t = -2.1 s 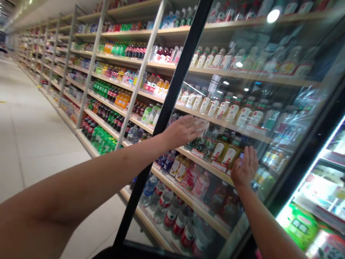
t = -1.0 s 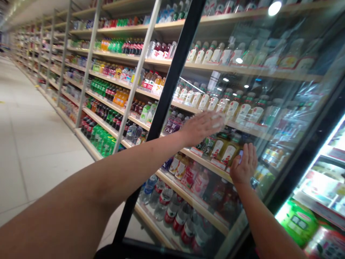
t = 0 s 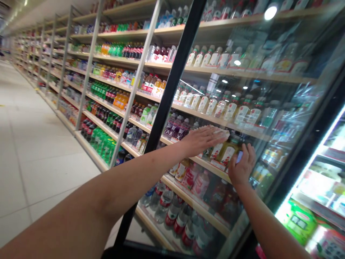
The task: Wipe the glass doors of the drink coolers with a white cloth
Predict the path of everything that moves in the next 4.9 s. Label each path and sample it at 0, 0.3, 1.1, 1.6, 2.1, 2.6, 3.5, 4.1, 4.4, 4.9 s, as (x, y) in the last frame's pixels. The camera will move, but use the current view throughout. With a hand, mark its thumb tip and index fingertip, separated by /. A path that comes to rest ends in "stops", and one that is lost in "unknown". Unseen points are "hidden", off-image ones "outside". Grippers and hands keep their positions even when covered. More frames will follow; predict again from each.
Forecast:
white cloth: (222, 135) (217, 123) (224, 142) (222, 136) (243, 125) (232, 132) (238, 114) (233, 104) (230, 102) (226, 97)
left hand: (207, 144)/(225, 141) (204, 138)/(215, 123) (195, 124)/(199, 108) (195, 124)/(199, 108) (196, 125)/(198, 108) (196, 124)/(198, 108) (196, 124)/(198, 108) (195, 125)/(198, 109) (193, 126)/(196, 111) (192, 126)/(196, 111)
right hand: (235, 154)/(243, 143) (206, 138)/(214, 124) (219, 148)/(218, 138) (217, 144)/(214, 138) (243, 128)/(237, 124) (228, 142)/(231, 128) (236, 123)/(234, 110) (231, 111)/(227, 98) (228, 110)/(226, 95) (225, 105)/(221, 92)

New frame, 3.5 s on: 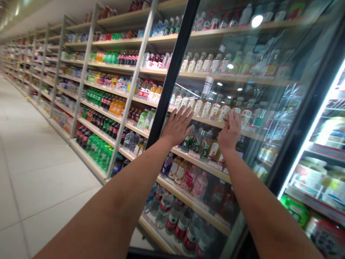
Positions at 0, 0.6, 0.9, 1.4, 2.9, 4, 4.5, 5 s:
white cloth: (230, 117) (225, 107) (222, 105) (218, 102) (212, 86) (235, 98) (235, 109) (241, 108)
right hand: (229, 125)/(226, 113) (224, 114)/(219, 102) (221, 113)/(218, 99) (218, 109)/(213, 97) (209, 90)/(204, 82) (229, 101)/(227, 93) (232, 111)/(231, 103) (237, 110)/(236, 102)

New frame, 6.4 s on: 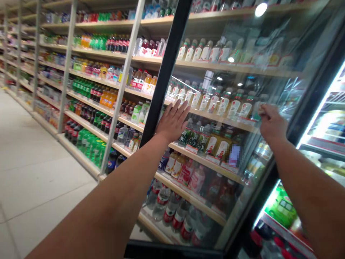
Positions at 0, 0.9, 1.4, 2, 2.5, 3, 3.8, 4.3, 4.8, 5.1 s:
white cloth: (265, 110) (271, 127) (260, 160) (265, 126) (246, 145) (256, 107) (241, 107) (216, 113) (200, 111) (197, 116)
left hand: (187, 122)/(190, 107) (188, 123)/(191, 107) (188, 122)/(190, 107) (187, 124)/(191, 107) (187, 123)/(191, 107) (187, 123)/(191, 107) (187, 123)/(192, 106) (187, 122)/(190, 107) (188, 127)/(195, 113) (188, 128)/(200, 123)
right hand: (263, 116)/(258, 106) (266, 130)/(268, 120) (258, 163)/(259, 154) (262, 130)/(265, 119) (245, 149)/(243, 139) (254, 112)/(253, 99) (242, 110)/(238, 101) (218, 117)/(210, 108) (198, 120)/(202, 102) (200, 131)/(208, 112)

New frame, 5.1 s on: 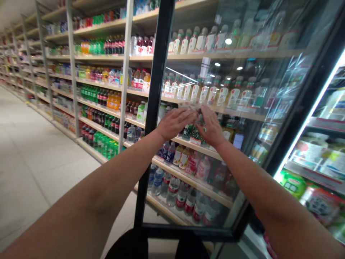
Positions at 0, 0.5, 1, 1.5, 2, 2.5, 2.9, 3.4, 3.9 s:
white cloth: (192, 110) (184, 118) (188, 118) (185, 114) (183, 104) (182, 104) (183, 106) (190, 122) (189, 131)
left hand: (185, 123)/(196, 116) (182, 122)/(187, 116) (181, 122)/(192, 119) (181, 118)/(192, 116) (179, 113)/(188, 106) (178, 116)/(186, 107) (177, 116)/(185, 107) (182, 127)/(196, 123) (180, 134)/(196, 132)
right hand: (197, 124)/(202, 105) (219, 130)/(221, 119) (219, 131)/(220, 119) unknown

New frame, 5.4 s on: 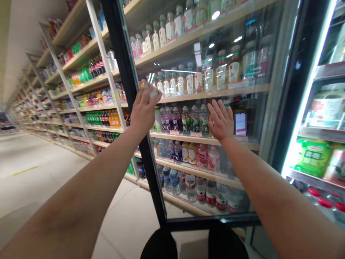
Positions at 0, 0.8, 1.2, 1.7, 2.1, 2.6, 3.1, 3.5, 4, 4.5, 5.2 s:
white cloth: (153, 93) (170, 113) (176, 127) (171, 106) (173, 111) (175, 108) (168, 95) (174, 102) (189, 115) (182, 118) (204, 83)
left hand: (154, 108)/(165, 97) (167, 121)/(178, 117) (174, 131)/(182, 128) (170, 115)/(178, 110) (176, 126)/(183, 123) (174, 117)/(181, 112) (170, 106)/(178, 100) (174, 113)/(182, 107) (184, 122)/(191, 107) (172, 124)/(169, 106) (171, 122)/(167, 105)
right hand: (210, 118)/(208, 105) (211, 118)/(208, 104) (213, 119)/(210, 105) (213, 119)/(210, 105) (214, 119)/(210, 105) (214, 118)/(210, 104) (213, 119)/(210, 105) (213, 119)/(210, 105) (201, 122)/(194, 107) (184, 130)/(177, 128) (200, 93)/(199, 85)

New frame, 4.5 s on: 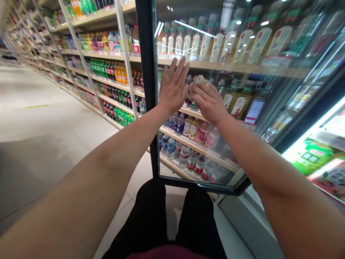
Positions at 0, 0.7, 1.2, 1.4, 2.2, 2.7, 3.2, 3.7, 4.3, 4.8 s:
white cloth: (198, 85) (238, 45) (233, 46) (218, 55) (205, 60) (204, 55) (210, 46) (207, 70) (189, 106) (173, 133)
right hand: (196, 99)/(189, 95) (229, 58)/(231, 47) (227, 58)/(228, 44) (213, 67)/(209, 58) (203, 71)/(196, 62) (198, 67)/(192, 60) (203, 58)/(199, 50) (201, 86)/(196, 76) (187, 117)/(179, 114) (175, 142)/(168, 142)

